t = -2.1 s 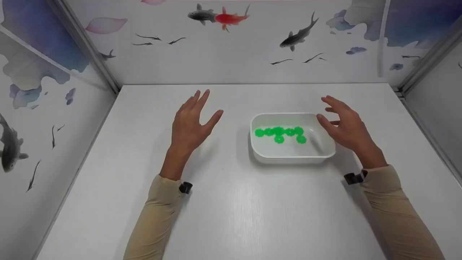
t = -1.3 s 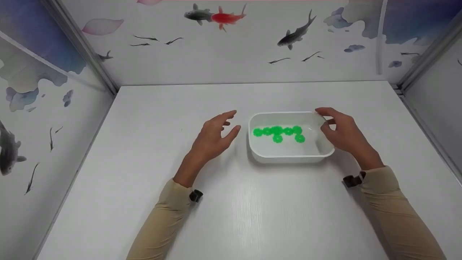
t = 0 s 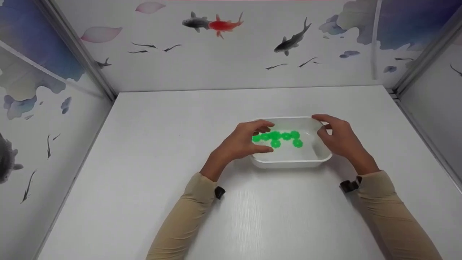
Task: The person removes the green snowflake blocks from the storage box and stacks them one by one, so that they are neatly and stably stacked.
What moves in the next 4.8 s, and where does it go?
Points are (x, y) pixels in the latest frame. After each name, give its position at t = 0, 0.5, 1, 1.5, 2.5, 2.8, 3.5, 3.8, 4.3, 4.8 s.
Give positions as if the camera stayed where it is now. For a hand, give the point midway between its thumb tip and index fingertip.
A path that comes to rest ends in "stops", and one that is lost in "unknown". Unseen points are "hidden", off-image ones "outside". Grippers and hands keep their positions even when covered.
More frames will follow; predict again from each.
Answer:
green snowflake block: (256, 138) hidden hidden hidden hidden hidden (269, 138) (267, 136) (259, 133) (247, 132)
left hand: (276, 138) (268, 137) (265, 139) (268, 139) (267, 146) (269, 146) (272, 141) (272, 138) (265, 137) (253, 135)

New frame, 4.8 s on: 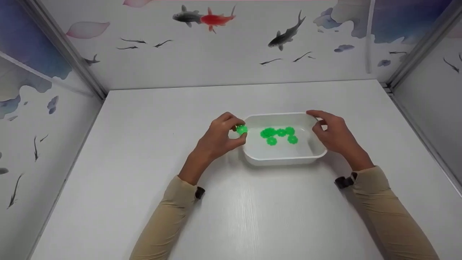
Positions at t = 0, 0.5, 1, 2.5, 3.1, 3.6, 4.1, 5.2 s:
green snowflake block: (242, 129) (232, 134) (225, 143) stops
left hand: (248, 132) (240, 137) (232, 144) (234, 136) (254, 129) (270, 132) (274, 133) (274, 137)

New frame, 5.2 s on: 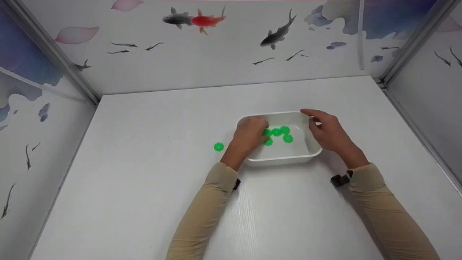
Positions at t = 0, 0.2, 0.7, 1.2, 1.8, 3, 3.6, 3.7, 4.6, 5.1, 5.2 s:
green snowflake block: (267, 132) (267, 133) (267, 135) (268, 138) (270, 132) (250, 126) (227, 133) (224, 135) (218, 145) stops
left hand: (269, 136) (270, 137) (269, 138) (270, 140) (276, 133) (257, 130) (235, 135) (231, 137) (224, 146) stops

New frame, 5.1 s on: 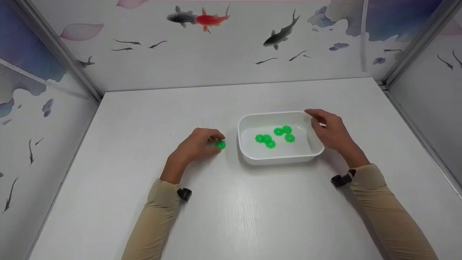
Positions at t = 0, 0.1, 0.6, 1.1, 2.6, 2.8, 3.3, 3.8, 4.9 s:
left hand: (226, 145) (226, 145) (228, 140) (238, 127) (272, 133) (272, 135) (273, 138) (272, 139) (276, 139)

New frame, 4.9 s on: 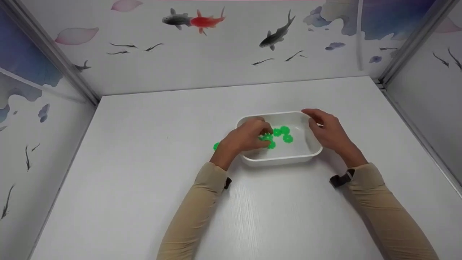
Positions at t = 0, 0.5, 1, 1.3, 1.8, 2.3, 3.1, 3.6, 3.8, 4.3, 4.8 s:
green snowflake block: (268, 137) (269, 135) (262, 135) (253, 135) (238, 134) (225, 134) (218, 144) stops
left hand: (274, 140) (274, 137) (268, 139) (259, 139) (246, 135) (232, 137) (224, 146) stops

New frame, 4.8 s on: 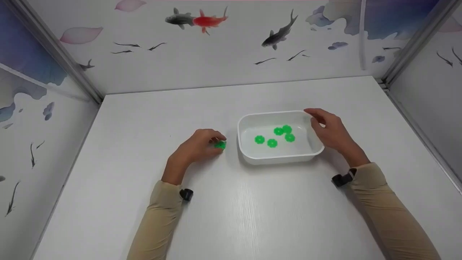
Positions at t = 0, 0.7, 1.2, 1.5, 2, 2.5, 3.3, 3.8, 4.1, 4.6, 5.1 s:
green snowflake block: (259, 139) (259, 139) (259, 139) (259, 139) (259, 139) (259, 139) (261, 139) (262, 139) (262, 138) (263, 134) (263, 131)
left hand: (227, 146) (239, 127) (256, 128) (262, 130) (267, 133) (269, 137) (266, 139) (265, 141) (266, 139) (270, 135) (270, 134)

